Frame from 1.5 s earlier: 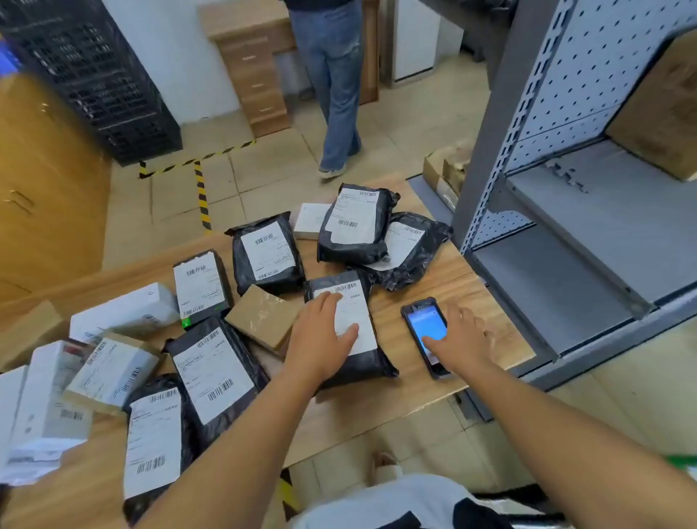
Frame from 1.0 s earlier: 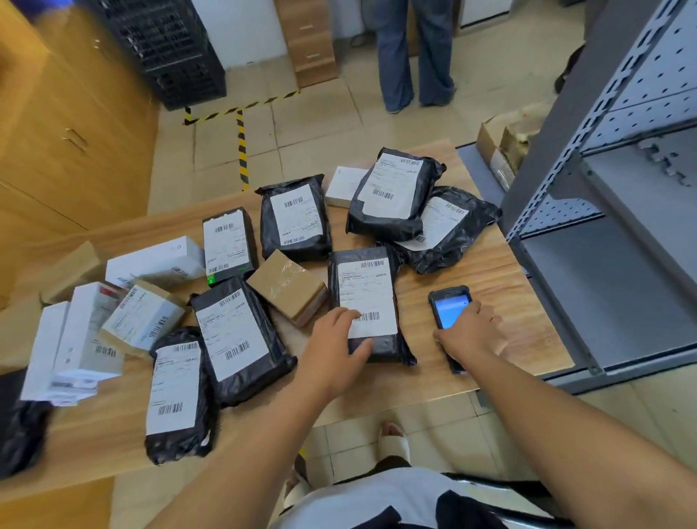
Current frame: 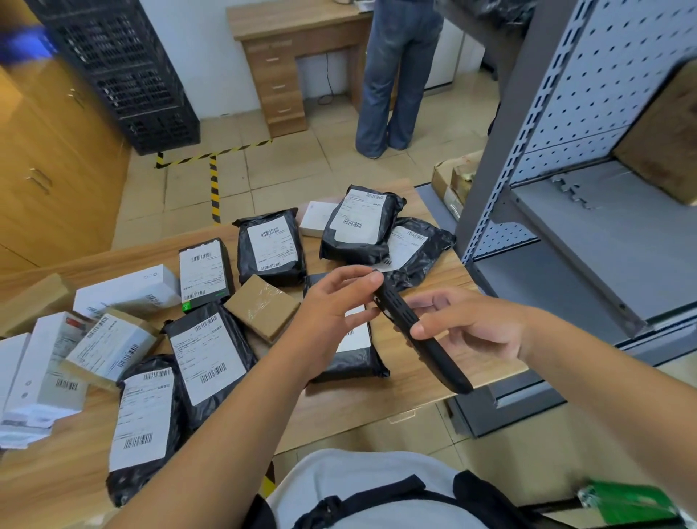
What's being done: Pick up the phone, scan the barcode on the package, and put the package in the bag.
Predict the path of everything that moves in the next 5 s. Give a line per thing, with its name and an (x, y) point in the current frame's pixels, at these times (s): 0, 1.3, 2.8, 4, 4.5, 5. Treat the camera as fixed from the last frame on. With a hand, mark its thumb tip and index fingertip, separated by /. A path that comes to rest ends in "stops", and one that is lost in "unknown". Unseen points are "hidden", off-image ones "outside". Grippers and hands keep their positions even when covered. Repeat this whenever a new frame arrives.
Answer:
black handheld phone scanner: (423, 338) (421, 372) (399, 402) (397, 420) (406, 378) (319, 404)
black plastic package with label: (348, 333) (341, 322) (340, 346) (343, 372) (347, 366) (283, 396)
left hand: (380, 277)/(377, 275) (334, 341)/(320, 313) (343, 375)/(340, 322) (336, 417)/(336, 361) (330, 415)/(333, 357) (289, 433)/(265, 386)
right hand: (410, 334)/(381, 316) (396, 360)/(392, 359) (362, 411)/(392, 393) (373, 402)/(390, 396) (403, 360)/(388, 369) (316, 392)/(300, 377)

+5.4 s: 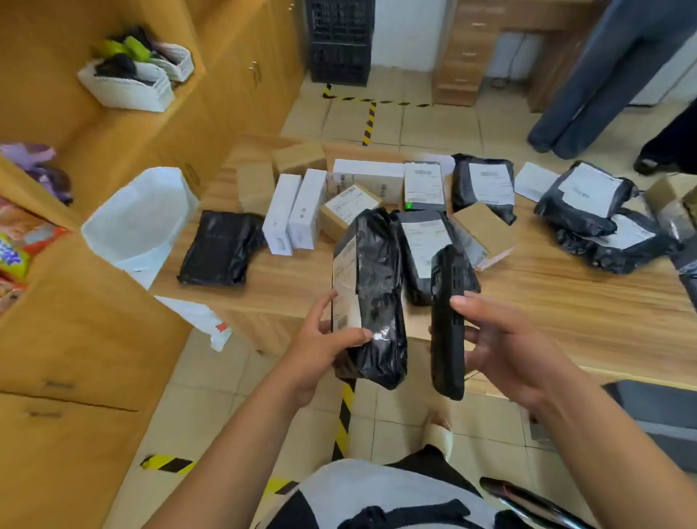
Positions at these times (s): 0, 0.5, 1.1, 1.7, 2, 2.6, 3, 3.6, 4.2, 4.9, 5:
black handheld phone scanner: (448, 323) (251, 299) (192, 195) (152, 160) (131, 151) (152, 181) (200, 195) (260, 233) (276, 236) (280, 245) (281, 246)
black plastic package with label: (368, 297) (202, 292) (119, 240) (114, 196) (133, 204) (156, 237) hidden hidden hidden hidden hidden
flat black plastic package with label: (221, 249) (221, 249) (221, 249) (221, 249) (221, 249) (221, 249) (221, 249) (223, 248) (209, 240) (211, 243) (214, 245)
left hand: (373, 338)/(345, 290) (192, 324)/(172, 301) (112, 241)/(93, 238) (114, 197)/(93, 188) (134, 209)/(108, 190) (154, 207)/(136, 194) (194, 218)/(192, 210) (188, 261)/(190, 264) (173, 246)/(178, 251) (223, 270)/(229, 261) (209, 263)/(217, 253)
right hand: (451, 309)/(434, 304) (246, 284)/(240, 293) (178, 184)/(179, 197) (134, 146)/(157, 168) (109, 133)/(148, 162) (150, 174)/(154, 179) (201, 186)/(202, 189) (251, 219)/(259, 230) (266, 221)/(273, 232) (269, 229)/(278, 239) (271, 228)/(280, 240)

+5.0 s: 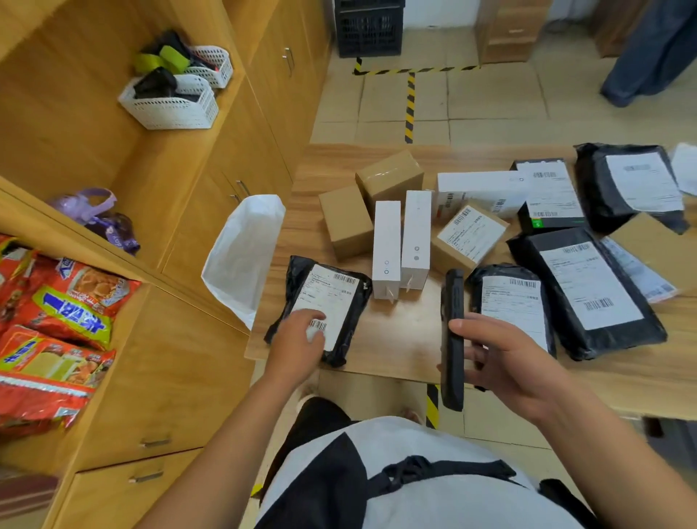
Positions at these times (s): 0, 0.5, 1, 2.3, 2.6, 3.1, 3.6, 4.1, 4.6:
black handheld phone scanner: (453, 339) (445, 327) (382, 322) (339, 396) (339, 403) (319, 346) (263, 301) (287, 302) (311, 329)
flat black plastic package with label: (322, 308) (319, 309) (325, 300) (323, 305) (309, 302) (292, 297) (279, 293) (224, 245) (246, 242)
left hand: (319, 330)/(325, 314) (301, 331)/(334, 284) (322, 334)/(342, 283) (317, 339)/(344, 287) (291, 318)/(337, 298) (288, 337)/(295, 288) (267, 330)/(274, 283) (235, 273)/(223, 243) (261, 258)/(242, 232)
right hand: (451, 327)/(432, 317) (437, 316)/(430, 314) (364, 310)/(375, 309) (310, 383)/(348, 379) (305, 384)/(355, 391) (297, 324)/(349, 319) (260, 290)/(270, 267) (265, 285)/(318, 274) (302, 315)/(337, 303)

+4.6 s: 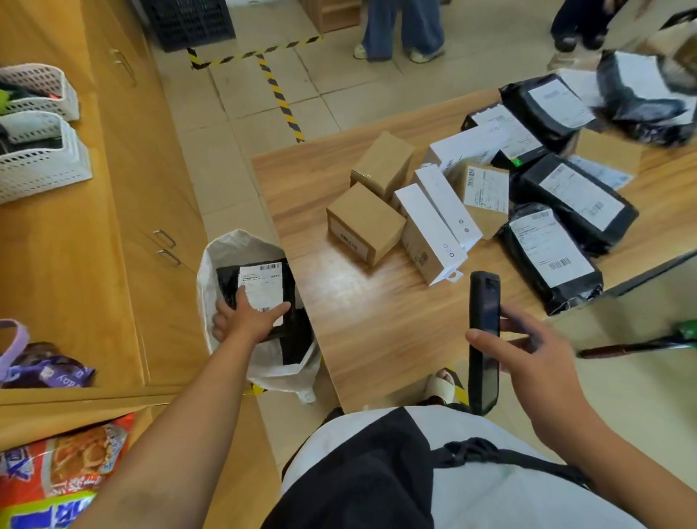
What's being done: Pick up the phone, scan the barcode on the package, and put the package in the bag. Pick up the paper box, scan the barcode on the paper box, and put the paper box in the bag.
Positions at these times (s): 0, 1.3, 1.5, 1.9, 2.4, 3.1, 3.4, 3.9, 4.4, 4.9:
black handheld phone scanner: (484, 342) (618, 304) (601, 295) (573, 283) (582, 282) (594, 284) (604, 285) (598, 288) (540, 296) (531, 286)
flat black plastic package with label: (259, 294) hidden hidden hidden hidden hidden hidden hidden hidden (269, 350)
small brown cardboard box: (365, 224) (365, 232) (356, 251) (387, 277) (388, 281) (421, 276) (411, 276) (401, 293) (406, 302) (407, 300)
left hand: (287, 303)/(240, 285) (400, 233)/(386, 223) (388, 259)/(376, 231) (417, 303)/(355, 276) (415, 315)/(365, 286) (450, 311)/(415, 305) (456, 267)/(386, 280) (426, 318)/(381, 284) (410, 336)/(385, 280) (395, 312)/(372, 287)
right hand: (470, 334)/(483, 304) (617, 287)/(607, 269) (598, 279)/(591, 260) (568, 271)/(559, 242) (575, 273)/(564, 243) (592, 275)/(576, 249) (604, 276)/(585, 246) (599, 275)/(583, 251) (532, 287)/(529, 258) (505, 285)/(508, 247)

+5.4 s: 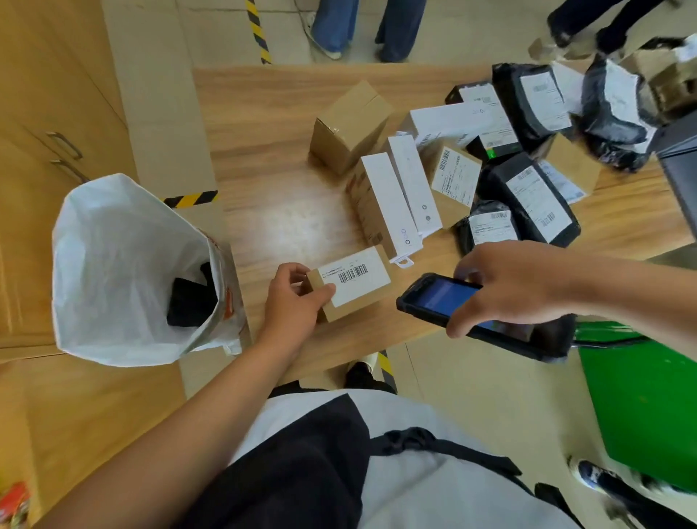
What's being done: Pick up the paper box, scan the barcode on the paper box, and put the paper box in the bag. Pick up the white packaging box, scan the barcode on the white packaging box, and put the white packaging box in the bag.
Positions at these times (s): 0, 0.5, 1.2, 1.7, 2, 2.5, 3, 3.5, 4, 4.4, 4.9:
black handheld phone scanner: (485, 319) (488, 336) (510, 339) (409, 316) (333, 301) (365, 291) (471, 319) (563, 314) (554, 297) (529, 295) (535, 296)
small brown cardboard box: (352, 282) (351, 281) (352, 278) (288, 256) (135, 260) (128, 269) hidden hidden hidden hidden hidden
white packaging box with hang tab: (383, 207) (383, 207) (383, 207) (383, 207) (383, 207) (383, 207) (383, 207) (384, 209) (369, 227) (347, 281) (332, 300)
left hand: (331, 284)/(311, 271) (331, 283)/(310, 271) (353, 310)/(320, 257) (284, 302)/(250, 247) (149, 298)/(78, 275) (145, 284)/(69, 287) (303, 243)/(296, 225) (435, 236)/(389, 208) (394, 260)/(369, 246) (372, 315)/(341, 302) (342, 355)/(335, 328)
right hand: (442, 332)/(473, 312) (441, 348)/(477, 327) (460, 348)/(500, 325) (373, 323)/(389, 292) (296, 303)/(319, 265) (343, 280)/(348, 268) (458, 300)/(458, 290) (563, 295)/(548, 289) (562, 284)/(535, 267) (534, 288)/(505, 266) (541, 286)/(513, 263)

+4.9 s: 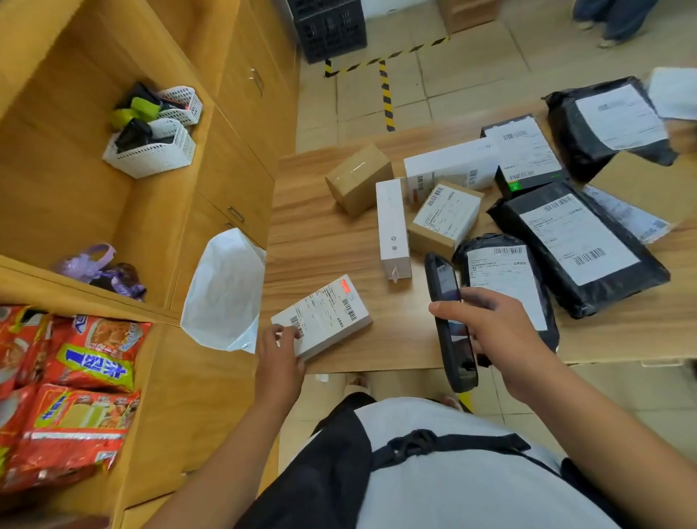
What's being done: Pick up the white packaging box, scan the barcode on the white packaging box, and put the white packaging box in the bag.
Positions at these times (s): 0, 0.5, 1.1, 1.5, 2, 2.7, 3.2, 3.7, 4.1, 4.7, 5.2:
black handheld phone scanner: (451, 323) (443, 323) (377, 316) (332, 321) (325, 344) (326, 340) (315, 312) (281, 290) (254, 286) (260, 301) (370, 316)
white packaging box with hang tab: (321, 317) (318, 299) (327, 286) (334, 287) (333, 288) (319, 291) (317, 290) (249, 283) (190, 272) (224, 313) hidden
left hand: (302, 360)/(298, 333) (312, 329)/(293, 284) (299, 298)/(298, 285) (311, 283)/(312, 261) (314, 280)/(314, 255) (304, 274)/(323, 253) (305, 332)/(298, 276) (254, 314)/(234, 275) (207, 299)/(183, 278) (215, 289)/(214, 269) (334, 231)/(336, 250)
right hand: (430, 305)/(445, 289) (423, 302)/(445, 284) (353, 298)/(388, 287) (295, 315)/(344, 305) (289, 337)/(336, 337) (293, 338)/(334, 338) (306, 297)/(323, 288) (261, 275)/(287, 260) (238, 275)/(255, 259) (242, 286)/(267, 274) (357, 296)/(377, 291)

